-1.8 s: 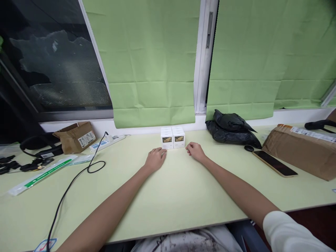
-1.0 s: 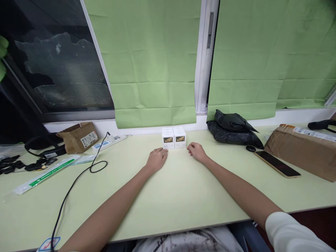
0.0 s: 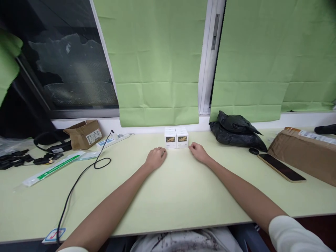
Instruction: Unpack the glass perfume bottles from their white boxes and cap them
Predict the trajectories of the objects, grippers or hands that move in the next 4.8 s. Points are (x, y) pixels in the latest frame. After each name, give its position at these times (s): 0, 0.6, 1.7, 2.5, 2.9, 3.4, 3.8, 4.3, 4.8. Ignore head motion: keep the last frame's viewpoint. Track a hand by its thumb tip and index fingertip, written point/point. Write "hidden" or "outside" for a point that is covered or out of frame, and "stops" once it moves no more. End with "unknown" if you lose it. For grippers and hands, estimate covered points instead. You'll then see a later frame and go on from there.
left hand: (166, 152)/(166, 153) (164, 156)/(167, 158) (157, 153)/(162, 153) (152, 154)/(158, 151) (155, 155)/(157, 156) (154, 150)/(154, 152) (153, 150)/(154, 152) (151, 151)/(156, 150) (150, 153)/(157, 151)
right hand: (190, 147)/(192, 151) (185, 154)/(188, 157) (192, 145)/(193, 151) (199, 148)/(193, 145) (200, 147)/(197, 149) (197, 148)/(196, 151) (201, 146)/(199, 149) (201, 147)/(194, 143) (201, 148)/(196, 148)

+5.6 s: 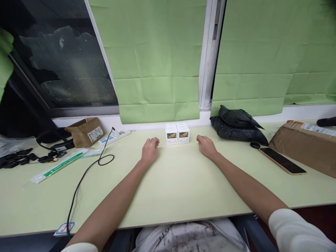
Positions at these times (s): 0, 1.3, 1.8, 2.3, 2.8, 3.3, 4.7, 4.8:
left hand: (153, 147)/(159, 145) (156, 141)/(159, 148) (156, 142)/(160, 149) (168, 141)/(164, 134) (168, 142)/(166, 137) (169, 141)/(167, 140) (168, 144)/(163, 135) (168, 144)/(163, 135)
right hand: (201, 142)/(197, 142) (198, 141)/(198, 145) (190, 141)/(190, 133) (189, 141)/(187, 133) (189, 141)/(187, 135) (188, 140)/(187, 134) (190, 141)/(189, 137) (187, 144)/(184, 141)

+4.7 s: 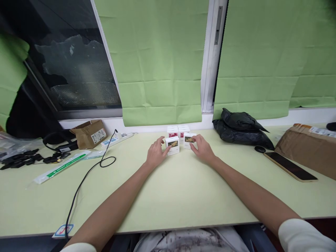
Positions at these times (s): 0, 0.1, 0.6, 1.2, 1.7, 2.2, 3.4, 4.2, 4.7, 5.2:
white perfume box with yellow picture: (172, 145) (173, 145) (172, 145) (176, 145) (178, 148) (177, 147) (179, 150) (179, 155) stops
left hand: (170, 147)/(165, 138) (170, 147)/(165, 137) (170, 147)/(165, 139) (173, 151)/(170, 143) (175, 154)/(174, 146) (175, 154)/(173, 145) (175, 157)/(179, 149) (182, 164)/(180, 150) (182, 162)/(180, 149) (183, 165)/(182, 147)
right hand: (192, 144)/(191, 140) (189, 147)/(186, 144) (187, 152)/(184, 149) (187, 151)/(184, 147) (188, 149)/(187, 149) (188, 150)/(186, 148) (184, 147)/(184, 150) (184, 153)/(182, 152) stops

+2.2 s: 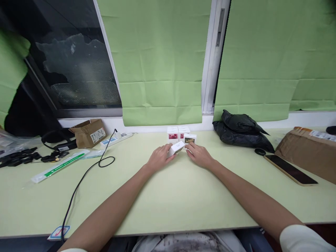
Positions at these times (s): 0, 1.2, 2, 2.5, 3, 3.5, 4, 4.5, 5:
white perfume box with yellow picture: (177, 148) (179, 151) (179, 156) (178, 155) (179, 156) (180, 156) (176, 152) stops
left hand: (175, 155)/(173, 146) (175, 159)/(179, 150) (182, 165)/(180, 151) (182, 164)/(180, 150) (183, 167)/(182, 148) (184, 167)/(182, 150) (181, 161)/(178, 146) (181, 162)/(178, 145) (182, 163)/(180, 146)

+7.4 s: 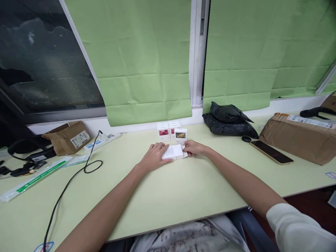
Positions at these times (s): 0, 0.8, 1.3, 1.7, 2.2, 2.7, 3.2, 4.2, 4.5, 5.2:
white perfume box with yellow picture: (171, 151) (151, 146) (160, 143) (158, 145) (160, 145) (159, 145) (155, 144) (156, 146) (165, 153) (166, 148)
left hand: (172, 160)/(170, 147) (155, 150)/(152, 142) (162, 141)/(164, 137) (158, 141)/(163, 140) (160, 148)/(163, 142) (157, 144)/(160, 141) (156, 143)/(159, 140) (157, 143)/(158, 140) (163, 147)/(166, 146) (162, 148)/(163, 142)
right hand: (184, 152)/(184, 151) (185, 151)/(187, 151) (180, 133)/(178, 131) (173, 148)/(175, 148) (174, 149)/(174, 147) (177, 154)/(174, 145) (171, 154)/(170, 151) (175, 149)/(173, 147) (176, 148)/(176, 152) (175, 150)/(174, 149)

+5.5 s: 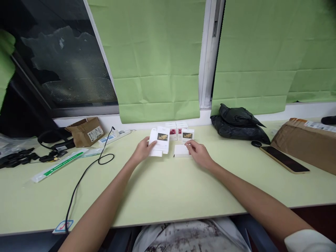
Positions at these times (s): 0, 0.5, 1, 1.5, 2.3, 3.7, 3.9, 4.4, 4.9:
white perfume box with yellow picture: (160, 141) (139, 145) (143, 140) (139, 144) stops
white cardboard box insert: (182, 150) (182, 150) (183, 150) (183, 161) (180, 162) (172, 148) (173, 147) (174, 146) (173, 142)
left hand: (158, 141)/(155, 139) (137, 143)/(132, 139) (147, 143)/(146, 140) (179, 169)/(177, 160) (174, 167)/(173, 166) (165, 145)/(165, 146) (166, 145)/(166, 145) (168, 147)/(164, 137) (166, 149)/(170, 145)
right hand: (187, 145)/(185, 147) (189, 148)/(190, 145) (192, 145)/(191, 143) (183, 157)/(182, 147) (183, 156)/(182, 147) (182, 149)/(182, 146) (184, 148)/(182, 142) (185, 147)/(183, 140) (188, 141)/(189, 142)

